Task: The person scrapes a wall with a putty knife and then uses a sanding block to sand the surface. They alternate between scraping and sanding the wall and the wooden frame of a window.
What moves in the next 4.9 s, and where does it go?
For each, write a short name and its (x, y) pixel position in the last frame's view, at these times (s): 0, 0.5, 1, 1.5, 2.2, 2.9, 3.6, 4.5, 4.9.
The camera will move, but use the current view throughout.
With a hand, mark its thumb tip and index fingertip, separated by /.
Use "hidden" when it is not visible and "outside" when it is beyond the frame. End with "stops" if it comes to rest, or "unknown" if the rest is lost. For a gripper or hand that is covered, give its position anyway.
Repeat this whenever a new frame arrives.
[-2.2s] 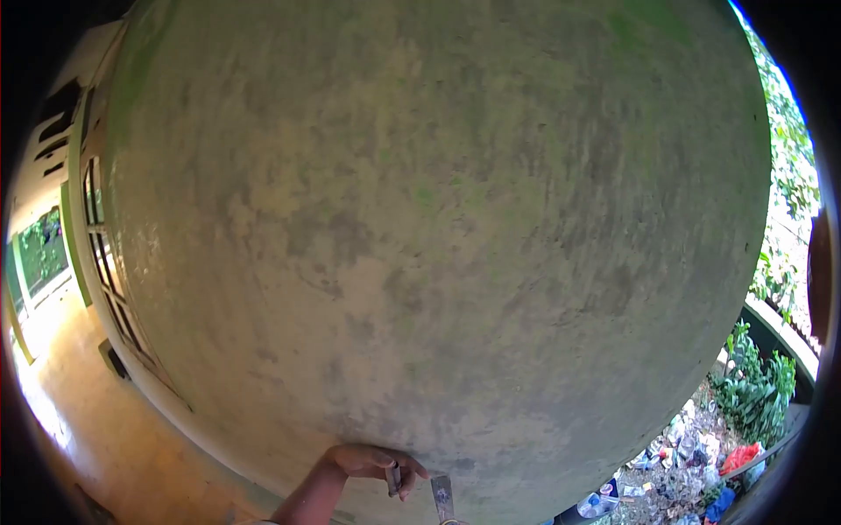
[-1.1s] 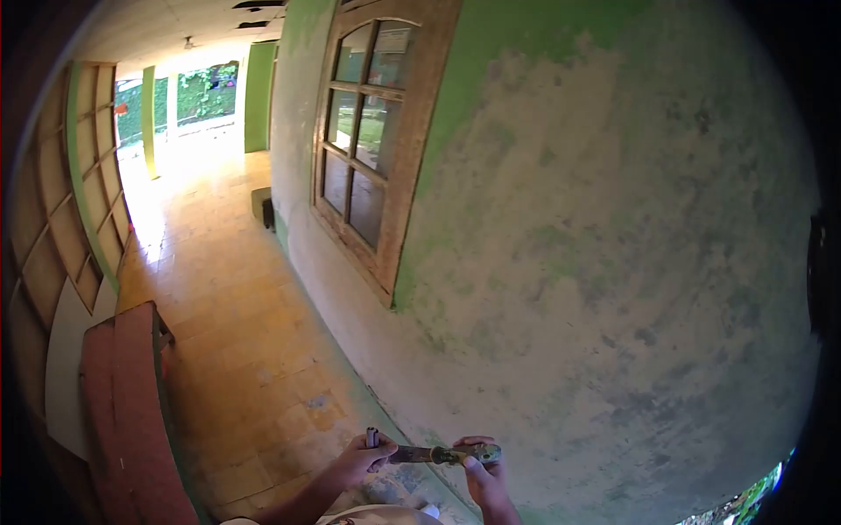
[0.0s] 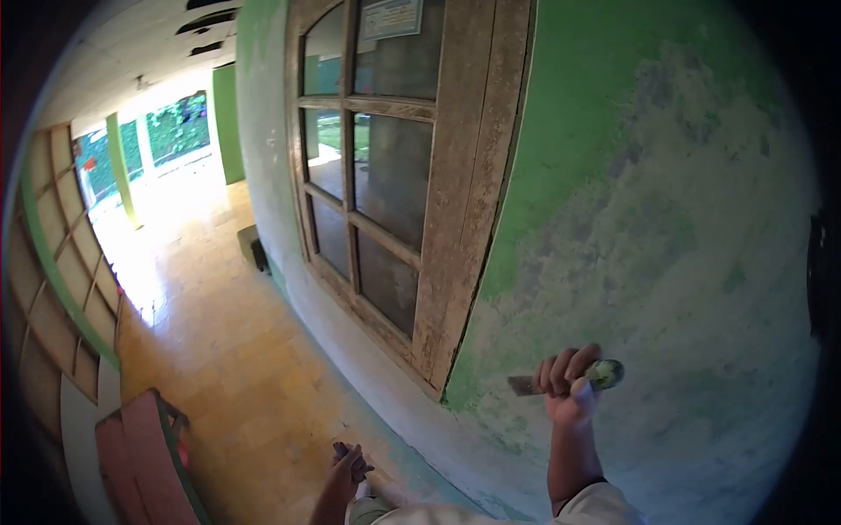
green-handled putty knife: (565, 379) (593, 266) (575, 254) (567, 240) (574, 258) (575, 281) (590, 279) (583, 271) (598, 280)
piece of sandpaper: (347, 455) (332, 353) (357, 352) stops
left hand: (360, 447)/(356, 455) (342, 345)/(333, 356) (365, 346)/(354, 357) (369, 346)/(358, 357) (369, 351)/(357, 361) stops
right hand: (582, 387)/(573, 371) (660, 320)/(633, 270) (628, 275)/(593, 263) (616, 253)/(591, 255) (617, 271)/(597, 278) (613, 291)/(594, 300) (628, 282)/(619, 291) (632, 297)/(614, 293) (639, 286)/(623, 293)

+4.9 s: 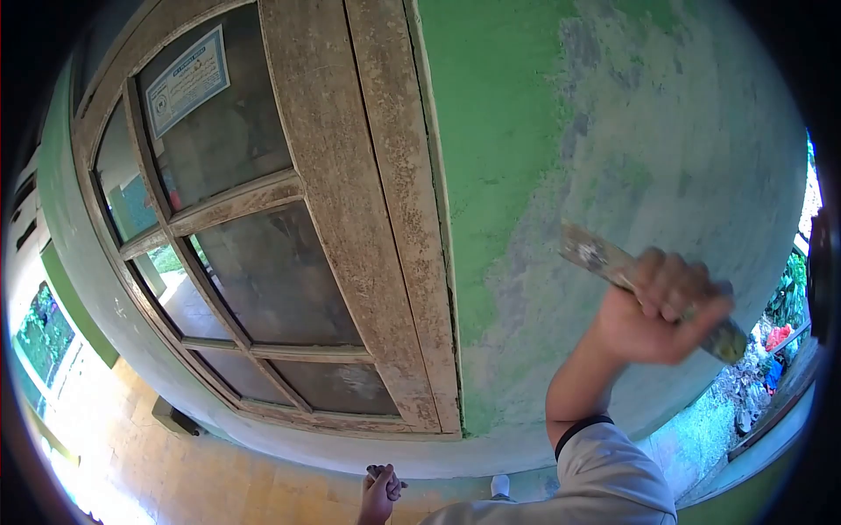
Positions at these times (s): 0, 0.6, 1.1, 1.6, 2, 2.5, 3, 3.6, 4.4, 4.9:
green-handled putty knife: (653, 286) (656, 277) (633, 230) (676, 293) (639, 259) (659, 286) (632, 260) (624, 282) (642, 288) (642, 295)
right hand: (699, 276)/(683, 286) (718, 275)/(696, 286) (706, 229)/(677, 246) (731, 297)/(709, 303) (712, 276)/(697, 286) (720, 292)/(692, 296) (693, 260)/(667, 271) (681, 276)/(653, 284) (699, 298)/(673, 300) (702, 299)/(670, 297)

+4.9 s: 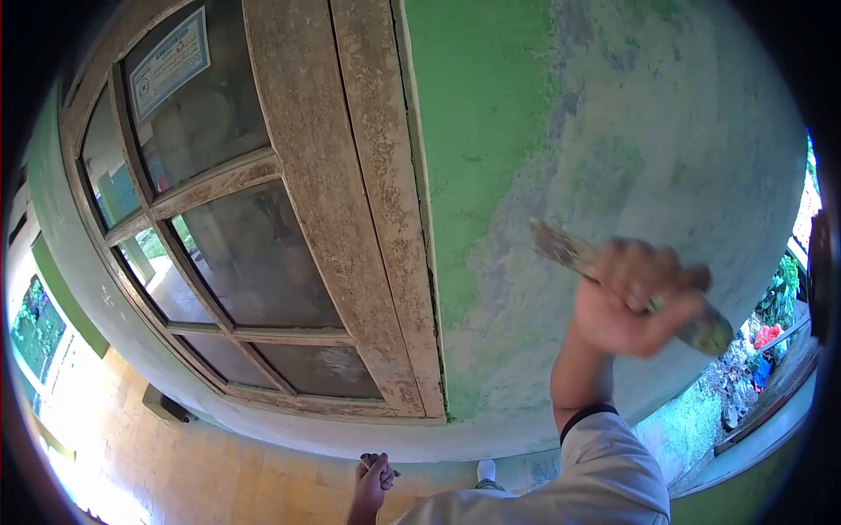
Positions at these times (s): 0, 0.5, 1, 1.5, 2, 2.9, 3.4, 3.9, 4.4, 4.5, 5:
green-handled putty knife: (631, 282) (615, 263) (611, 269) (639, 302) (616, 283) (619, 298) (593, 285) (624, 310) (625, 295) (637, 308) (627, 297)
right hand: (695, 291)/(660, 286) (683, 270)/(650, 269) (692, 306)/(658, 291) (697, 309)/(659, 296) (684, 308)/(652, 297) (684, 331)/(650, 313) (664, 321)/(629, 303) (688, 338)/(656, 322) (684, 319)/(656, 301) (688, 325)/(663, 310) (686, 315)/(655, 310)

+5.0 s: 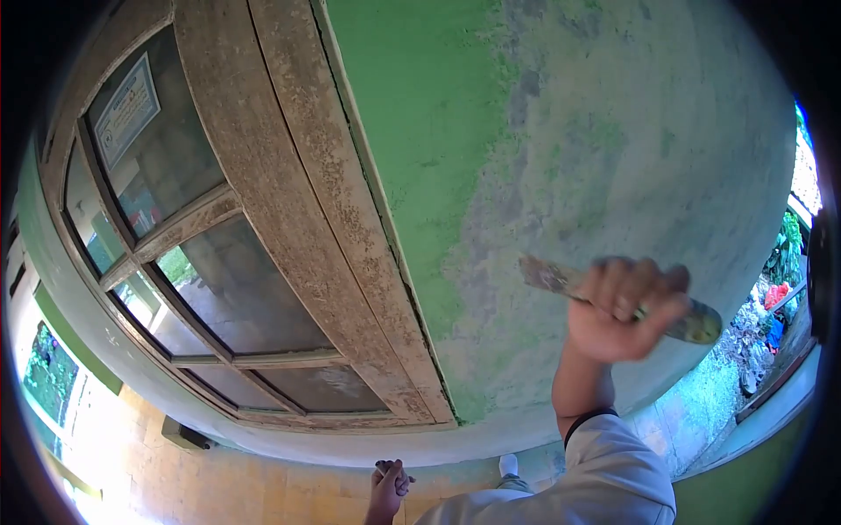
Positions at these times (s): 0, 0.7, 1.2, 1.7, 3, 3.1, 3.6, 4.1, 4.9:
green-handled putty knife: (619, 297) (641, 304) (611, 299) (575, 284) (593, 323) (610, 340) (606, 334) (474, 433) (599, 500)
piece of sandpaper: (388, 469) (391, 467) (389, 470) (389, 470) (385, 480) (383, 480) (387, 486) outside outside
left hand: (398, 462)/(394, 478) (400, 460)/(397, 477) (398, 464)/(396, 480) (395, 464)/(398, 477) (393, 474)/(393, 489) (393, 473)/(394, 489) (396, 480)/(395, 496) (397, 518)/outside outside
right hand: (688, 312)/(653, 309) (676, 295)/(656, 296) (667, 297)/(641, 299) (630, 290)/(608, 298) (646, 363)/(607, 322) (651, 361)/(611, 324) (650, 360)/(607, 327) (475, 436)/(469, 430) (601, 515)/(592, 503)

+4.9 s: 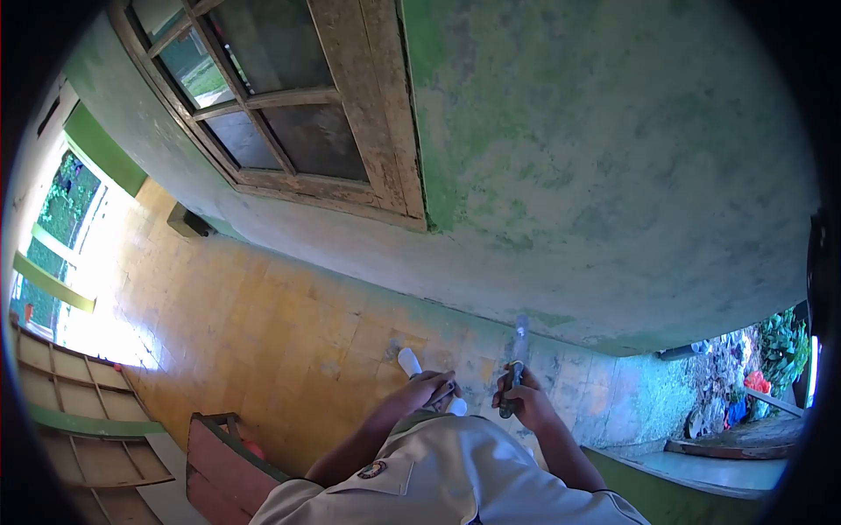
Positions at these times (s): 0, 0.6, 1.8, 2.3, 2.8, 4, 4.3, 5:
green-handled putty knife: (515, 367) (487, 324) (473, 236) (473, 223) (466, 246) (460, 257) (469, 242) (471, 221)
piece of sandpaper: (444, 391) (414, 298) (365, 228) (376, 235) (373, 238) (371, 235) (371, 232) (385, 238)
left hand: (450, 371)/(457, 392) (415, 278)/(418, 303) (373, 214)/(368, 231) (384, 221)/(379, 239) (383, 224)/(376, 243) (380, 221)/(376, 239) (380, 218)/(376, 236) (394, 222)/(393, 242)
right hand: (509, 386)/(507, 367) (484, 314)/(481, 319) (471, 228)/(466, 243) (476, 209)/(469, 226) (474, 224)/(467, 240) (472, 233)/(465, 249) (476, 224)/(467, 239) (476, 203)/(469, 220)

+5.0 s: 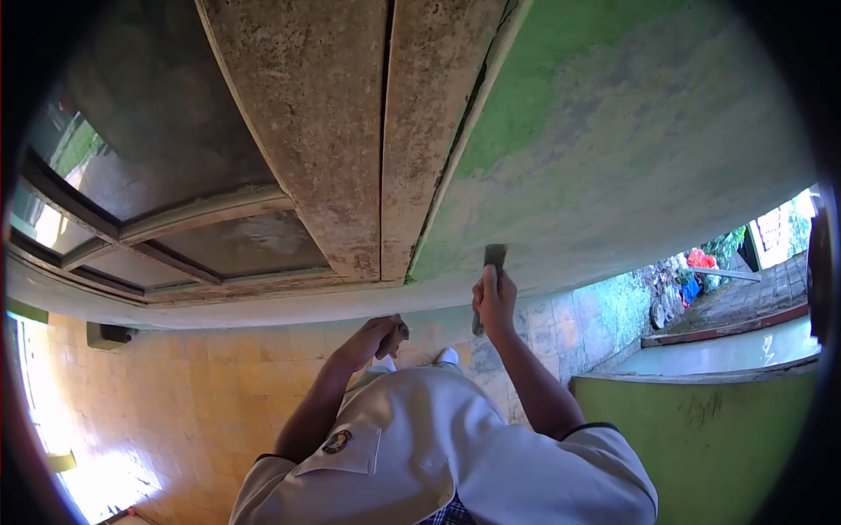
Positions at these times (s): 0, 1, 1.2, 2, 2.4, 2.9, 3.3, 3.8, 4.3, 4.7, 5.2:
green-handled putty knife: (488, 289) (457, 329) (478, 331) (473, 335) (466, 343) (458, 350) (453, 351) (496, 363) (498, 362) (506, 369) (483, 365)
piece of sandpaper: (393, 337) (474, 343) (500, 343) (514, 347) (518, 351) (515, 352) (512, 349) (534, 360) (535, 362) (540, 373) (523, 374)
left hand: (394, 315)/(402, 337) (457, 322)/(466, 321) (475, 323)/(480, 318) (476, 329)/(476, 319) (469, 335)/(469, 328) (458, 344)/(463, 337) (456, 343)/(460, 337) (505, 344)/(499, 349) (524, 360)/(511, 360) (529, 374)/(520, 371) (502, 371)/(494, 359)
right hand: (487, 268)/(481, 286) (482, 358)/(476, 338) (503, 356)/(498, 342) (528, 359)/(522, 352) (542, 356)/(534, 349) (539, 350)/(535, 342) (536, 343)/(534, 336) (553, 359)/(549, 353) (557, 362)/(557, 362) (557, 363)/(557, 361) (554, 368)/(552, 368)

